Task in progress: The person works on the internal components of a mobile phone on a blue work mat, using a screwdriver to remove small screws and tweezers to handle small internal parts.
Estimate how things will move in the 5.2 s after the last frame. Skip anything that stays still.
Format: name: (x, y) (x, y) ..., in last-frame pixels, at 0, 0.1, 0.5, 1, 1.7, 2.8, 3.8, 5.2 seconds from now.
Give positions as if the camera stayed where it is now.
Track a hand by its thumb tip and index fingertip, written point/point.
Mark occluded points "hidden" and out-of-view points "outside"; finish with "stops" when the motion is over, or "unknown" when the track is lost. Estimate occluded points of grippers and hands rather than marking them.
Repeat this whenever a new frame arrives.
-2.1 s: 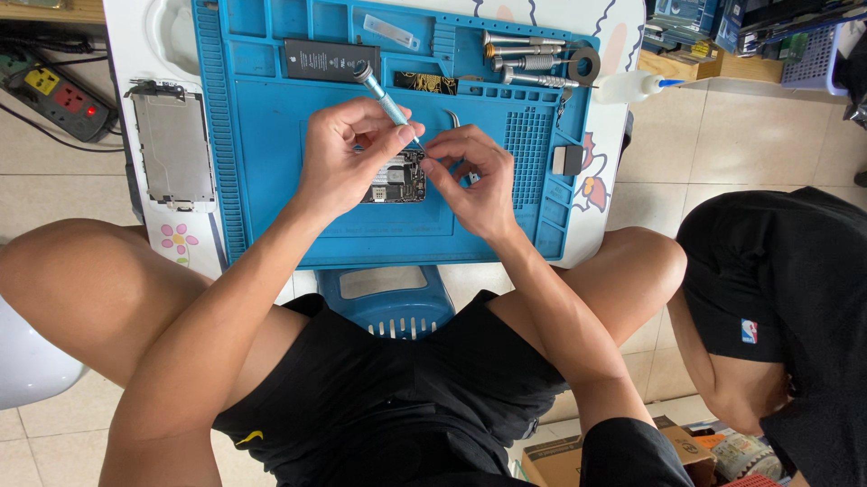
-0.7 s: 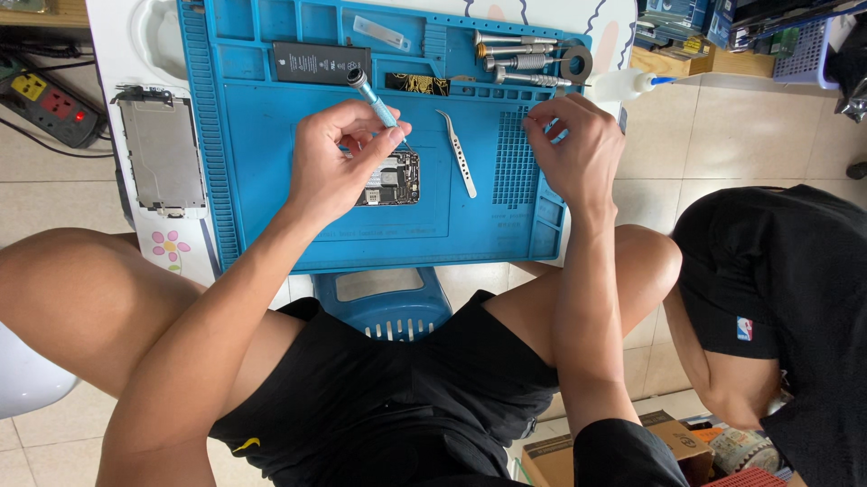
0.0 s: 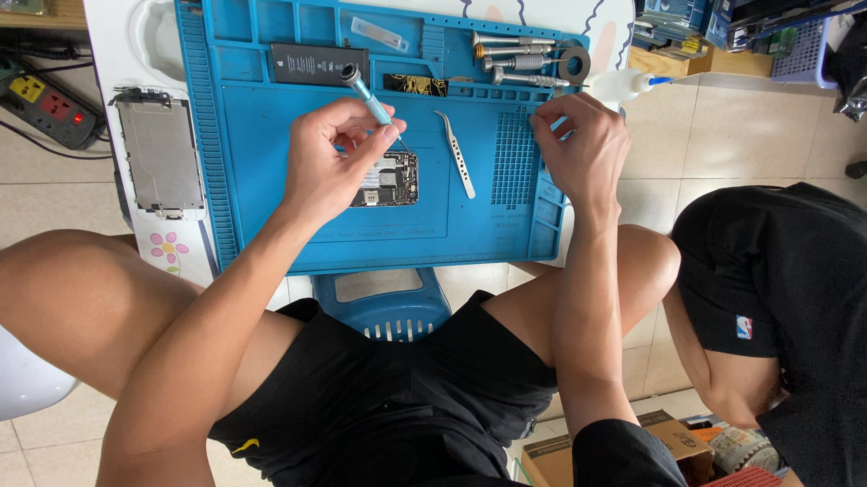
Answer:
light blue precision screwdriver: (377, 108) (375, 108) (376, 111) (377, 110) (391, 102) (456, 150) (435, 146) (425, 150)
left hand: (400, 129)/(400, 115) (398, 130)/(399, 115) (398, 132)/(398, 118) (398, 134)/(398, 119) (398, 135)/(399, 121) (393, 217)/(393, 154) (390, 214)/(389, 158) (391, 212)/(385, 163)
right hand: (542, 117)/(538, 116) (542, 118)/(538, 116) (536, 118)/(532, 116) (533, 115)/(529, 113) (523, 105)/(516, 103) (460, 157)/(505, 118) (435, 151)/(468, 120) (420, 153)/(442, 125)

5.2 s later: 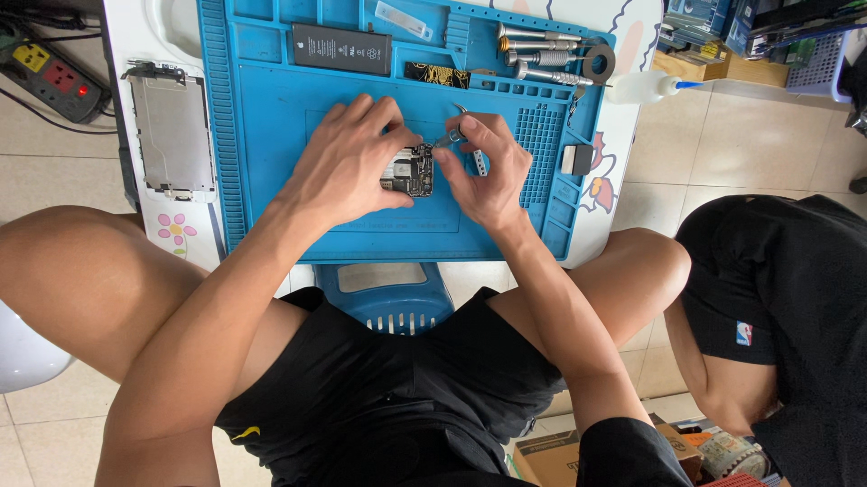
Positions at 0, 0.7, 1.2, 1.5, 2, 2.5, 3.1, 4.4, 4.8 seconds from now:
right hand: (440, 144)/(467, 116) (439, 140)/(460, 115) (443, 146)/(466, 127) (446, 140)/(450, 123) (441, 144)/(447, 123) (435, 150)/(445, 131) (449, 141)/(449, 128) (443, 145)/(443, 140) (438, 149)/(453, 128)

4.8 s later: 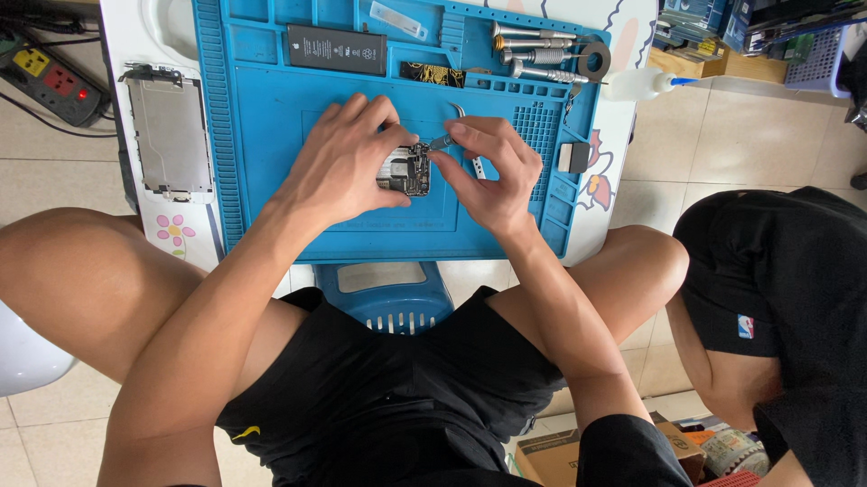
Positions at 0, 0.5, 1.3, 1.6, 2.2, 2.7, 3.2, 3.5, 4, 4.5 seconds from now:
light blue precision screwdriver: (442, 142) (442, 143) (449, 138) (478, 119) (474, 122) (476, 121) (482, 132) (468, 158) (471, 158) (456, 165)
left hand: (401, 202)/(398, 152) (403, 200)/(399, 151) (401, 204)/(398, 150) (420, 180)/(417, 137) (428, 163)/(421, 156) (429, 164)/(423, 155) (420, 145)/(416, 159) (421, 139)/(413, 161) (418, 152)/(405, 167) (420, 147)/(394, 165)
right hand: (434, 147)/(448, 126) (438, 144)/(440, 133) (448, 145)/(469, 112) (476, 131)/(523, 84) (470, 132)/(517, 83) (472, 132)/(518, 81) (466, 149)/(460, 104) (430, 159)/(433, 162) (432, 160)/(433, 161) (423, 165)/(424, 164)

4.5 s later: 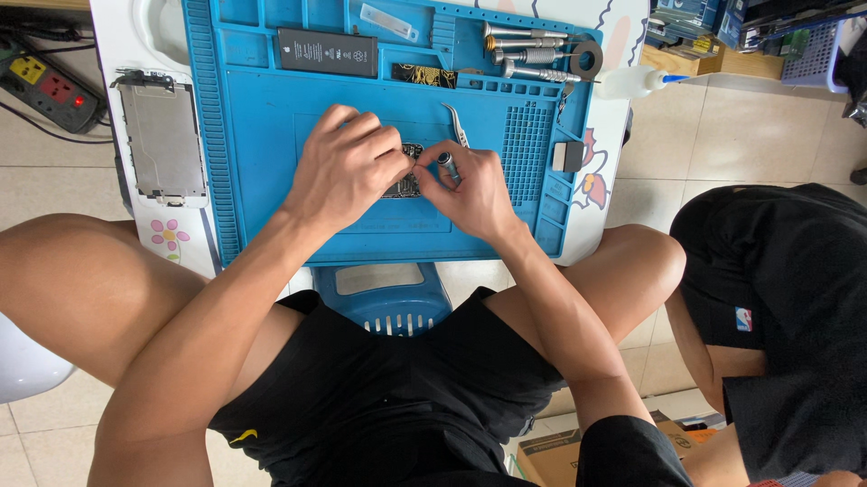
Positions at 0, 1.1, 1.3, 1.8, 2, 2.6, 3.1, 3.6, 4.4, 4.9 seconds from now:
light blue precision screwdriver: (450, 166) (606, 117) (583, 119) (571, 125) (572, 123) (573, 121) (571, 119) (555, 116) (554, 113) (586, 133)
left hand: (414, 148)/(388, 167) (410, 162)/(401, 143) (409, 161)/(401, 142) (404, 157)/(399, 150) (403, 156)/(400, 150) (403, 156)/(399, 150) (404, 156)/(398, 151) (405, 157)/(399, 152) (408, 163)/(401, 143) (402, 151)/(401, 143)
right hand: (417, 167)/(418, 165) (583, 105)/(580, 111) (563, 113)/(565, 115) (553, 121)/(554, 120) (556, 119)/(554, 120) (563, 112)/(558, 119) (556, 117)/(556, 116) (549, 110)/(547, 108) (548, 108)/(545, 104) (588, 117)/(566, 125)

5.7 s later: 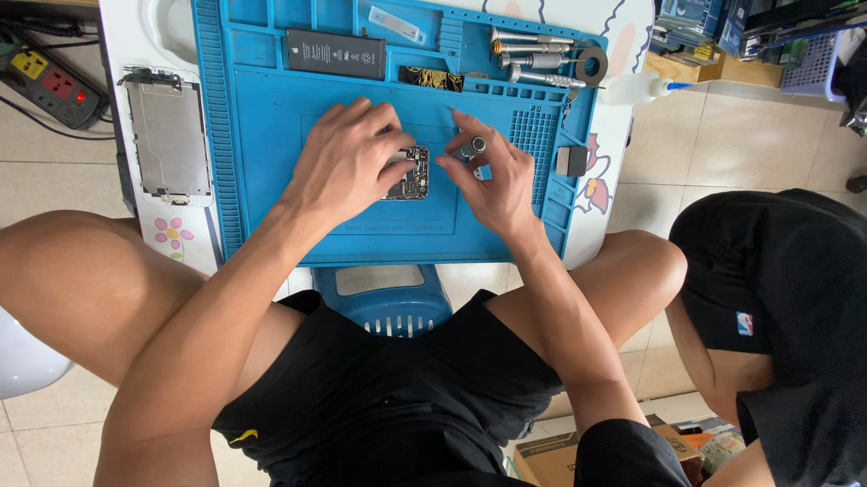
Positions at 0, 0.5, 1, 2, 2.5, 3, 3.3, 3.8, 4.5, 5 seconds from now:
light blue precision screwdriver: (465, 150) (452, 142) (446, 144) (428, 147) (436, 145) (435, 145) (439, 146) (434, 146) stops
right hand: (436, 155)/(455, 115) (447, 142)/(480, 117) (437, 145)/(465, 122) (425, 149)/(423, 127) (443, 142)/(435, 128) (436, 148)/(435, 126) (433, 149)/(435, 131) (429, 145)/(418, 128) (436, 146)/(431, 126) (428, 154)/(435, 125)

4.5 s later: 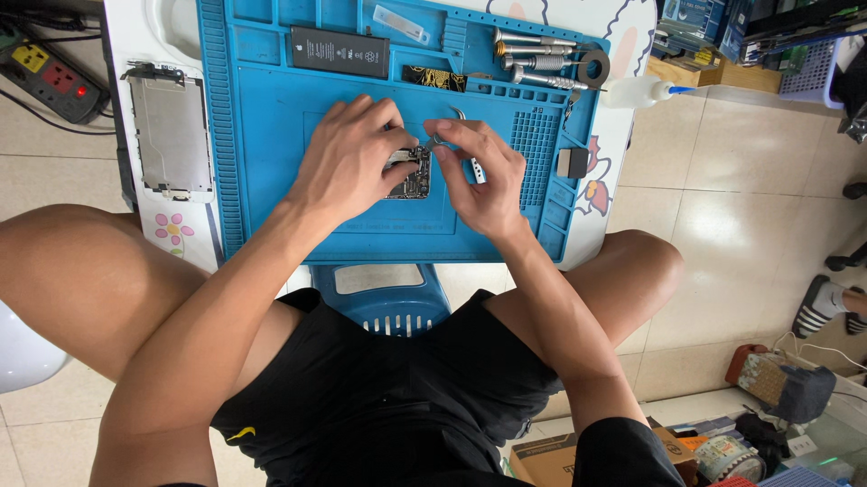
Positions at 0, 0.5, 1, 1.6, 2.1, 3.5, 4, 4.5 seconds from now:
light blue precision screwdriver: (438, 142) (435, 144) (444, 137) (472, 123) (477, 122) (595, 95) (594, 93) (588, 97)
left hand: (408, 161)/(404, 150) (408, 161)/(404, 150) (407, 160)/(405, 150) (431, 165)/(425, 155) (430, 163)/(425, 157) (425, 160)/(421, 156) (425, 160)/(422, 156) (421, 149)/(422, 145)
right hand: (439, 145)/(434, 125) (431, 153)/(439, 123) (443, 146)/(460, 107) (458, 139)/(506, 92) (463, 136)/(513, 89) (592, 97)/(652, 78) (585, 98)/(645, 75) (579, 103)/(639, 76)

